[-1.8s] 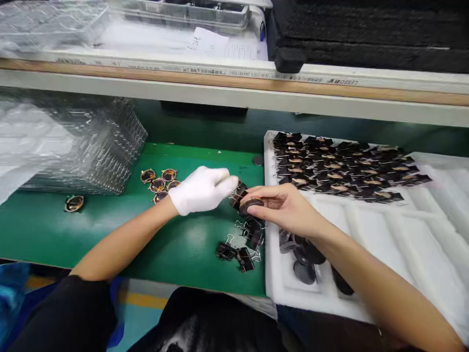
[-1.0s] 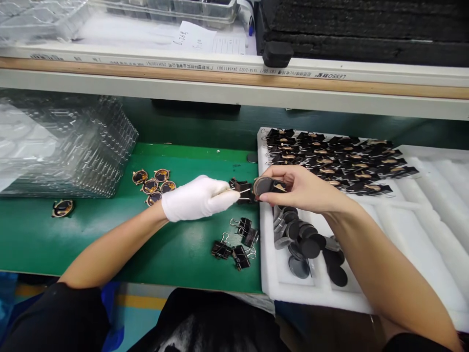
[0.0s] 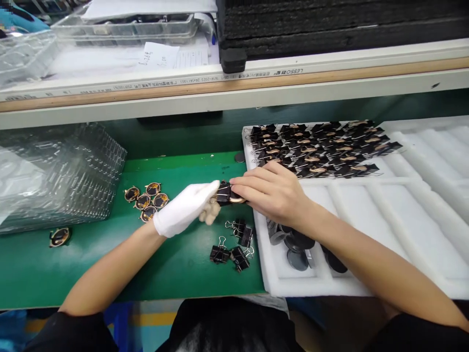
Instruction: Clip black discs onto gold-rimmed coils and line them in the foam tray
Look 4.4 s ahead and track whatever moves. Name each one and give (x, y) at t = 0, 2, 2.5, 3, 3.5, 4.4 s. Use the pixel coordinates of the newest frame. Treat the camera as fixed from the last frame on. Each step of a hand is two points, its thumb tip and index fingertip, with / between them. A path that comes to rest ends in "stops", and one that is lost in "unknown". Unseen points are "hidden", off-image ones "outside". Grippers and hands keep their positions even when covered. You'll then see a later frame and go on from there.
gold-rimmed coil with black disc: (236, 194) (412, 147) hidden hidden hidden hidden
black binder clip: (224, 193) (398, 149) hidden hidden hidden hidden
gold-rimmed coil: (160, 200) (160, 200) (161, 202) (180, 206) (208, 201) (242, 177)
black disc: hidden hidden (271, 206) (265, 196) (225, 201) (246, 176)
black binder clip: (226, 188) (226, 188) (226, 188) (226, 188) (226, 188) (215, 173)
left hand: (219, 181)/(219, 204) (212, 175)/(212, 196) (171, 216)/(163, 201) (182, 213)/(175, 202) (208, 207)/(203, 196) (208, 160)/(204, 178)
right hand: (239, 196)/(233, 191) (411, 151)/(410, 140) (275, 212)/(266, 201) (264, 201)/(263, 195) (224, 201)/(224, 193) (243, 177)/(238, 172)

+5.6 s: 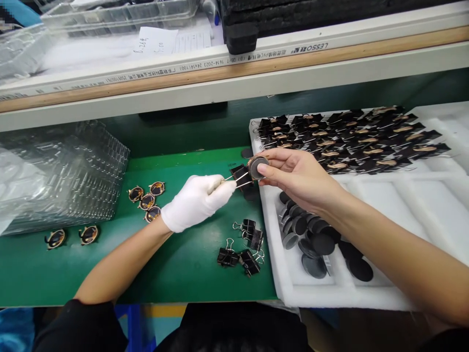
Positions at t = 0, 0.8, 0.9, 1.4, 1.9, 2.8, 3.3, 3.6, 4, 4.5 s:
gold-rimmed coil: (258, 167) (276, 152) (264, 158) (244, 188) (267, 179) (257, 187) outside outside outside (448, 157)
black disc: (259, 168) (282, 148) (269, 155) (251, 188) (271, 179) (256, 183) outside outside outside (453, 147)
black binder clip: (241, 176) (284, 165) (274, 172) (253, 203) (286, 173) (271, 185) outside outside outside (468, 148)
black binder clip: (248, 229) (249, 225) (242, 201) (240, 179) (248, 186) (241, 187) (468, 136) (453, 155) (453, 152) (432, 155)
left hand: (229, 184)/(220, 203) (248, 216)/(229, 225) (240, 197)/(222, 209) (234, 188)/(211, 197) (242, 196)/(227, 209) (241, 182)/(236, 188) (228, 165)/(222, 192) (235, 170)/(226, 195) (236, 172)/(230, 192) (232, 170)/(231, 184)
right hand: (254, 169)/(253, 160) (273, 139)/(272, 147) (261, 156)/(261, 159) (249, 191)/(238, 190) (265, 186)/(261, 179) (254, 209)/(244, 159) (466, 147)/outside (455, 158)/(463, 151) (465, 154)/(459, 147) (462, 152)/(467, 136)

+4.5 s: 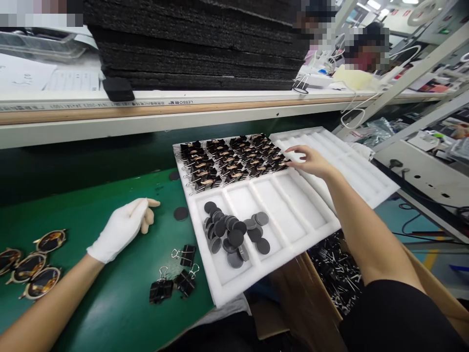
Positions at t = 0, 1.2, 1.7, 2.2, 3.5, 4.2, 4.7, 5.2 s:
gold-rimmed coil: (42, 283) (82, 289) (122, 254) (142, 228) (180, 161) (156, 207) (164, 208) (147, 233)
black disc: (181, 213) (181, 213) (174, 216) (144, 223) (176, 164) (160, 207) (170, 207) (156, 233)
black binder clip: (161, 290) (161, 290) (161, 290) (161, 290) (161, 290) (161, 290) (160, 289) (150, 208)
left hand: (151, 199)/(157, 212) (91, 290)/(83, 269) (124, 250)/(131, 242) (144, 219)/(153, 223) unknown
right hand: (285, 162)/(285, 153) (192, 234)/(186, 234) (173, 226)/(165, 222) (151, 234)/(132, 231) (176, 161)/(182, 162) (150, 212)/(154, 205) (161, 211)/(163, 206) (150, 237)/(140, 234)

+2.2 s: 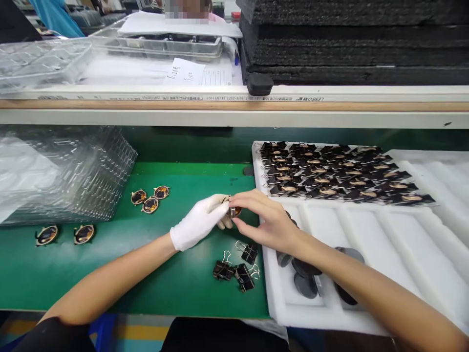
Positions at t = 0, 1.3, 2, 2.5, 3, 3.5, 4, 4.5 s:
gold-rimmed coil: (233, 208) (295, 158) (251, 195) (259, 199) (247, 217) (255, 218) (262, 191) (272, 182)
black disc: (234, 204) (276, 159) (249, 195) (261, 199) (250, 219) (257, 221) (264, 192) (276, 181)
black binder clip: (224, 271) (224, 271) (224, 271) (227, 265) (244, 194) (247, 201) (249, 207) (270, 189)
right hand: (239, 216)/(229, 209) (285, 156)/(287, 158) (252, 198)/(247, 192) (258, 200)/(254, 196) (246, 221)/(240, 215) (250, 222)/(244, 219) (262, 193)/(258, 184) (268, 185)/(267, 178)

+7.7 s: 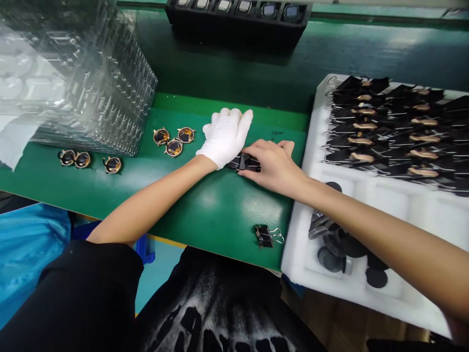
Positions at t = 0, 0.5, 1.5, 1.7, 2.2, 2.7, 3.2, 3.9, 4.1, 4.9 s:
gold-rimmed coil: (246, 161) (302, 173) outside outside outside stops
black disc: (246, 161) (304, 168) outside outside hidden hidden hidden hidden hidden hidden
black binder clip: (254, 164) (308, 178) outside outside outside hidden hidden hidden hidden hidden
black binder clip: (234, 161) (279, 163) outside outside outside hidden hidden hidden hidden hidden
bunch of black binder clips: hidden hidden hidden hidden hidden hidden hidden (410, 335) (404, 333) outside
left hand: (247, 115)/(240, 122) (277, 129)/(259, 153) (243, 152)/(245, 155) (244, 152)/(246, 155) unknown
right hand: (240, 169)/(240, 158) (314, 163)/(286, 177) outside outside outside outside outside outside outside outside

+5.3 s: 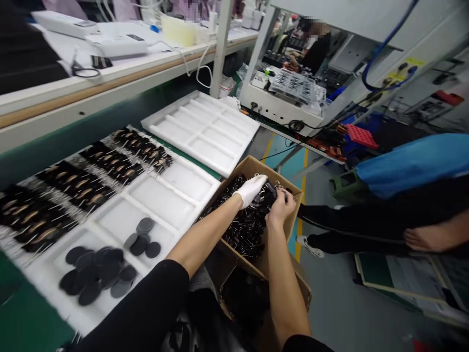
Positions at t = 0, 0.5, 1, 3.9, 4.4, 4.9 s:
bunch of black binder clips: (268, 196) (220, 190) outside hidden outside outside
bunch of black binder clips: hidden hidden hidden (237, 220) (243, 213) (258, 196)
left hand: (268, 178)/(269, 179) (202, 170)/(209, 163) outside unknown
right hand: (282, 192)/(279, 190) (232, 182)/(232, 179) outside (243, 213)/(246, 217) (249, 204)/(250, 207) (259, 182)/(260, 181)

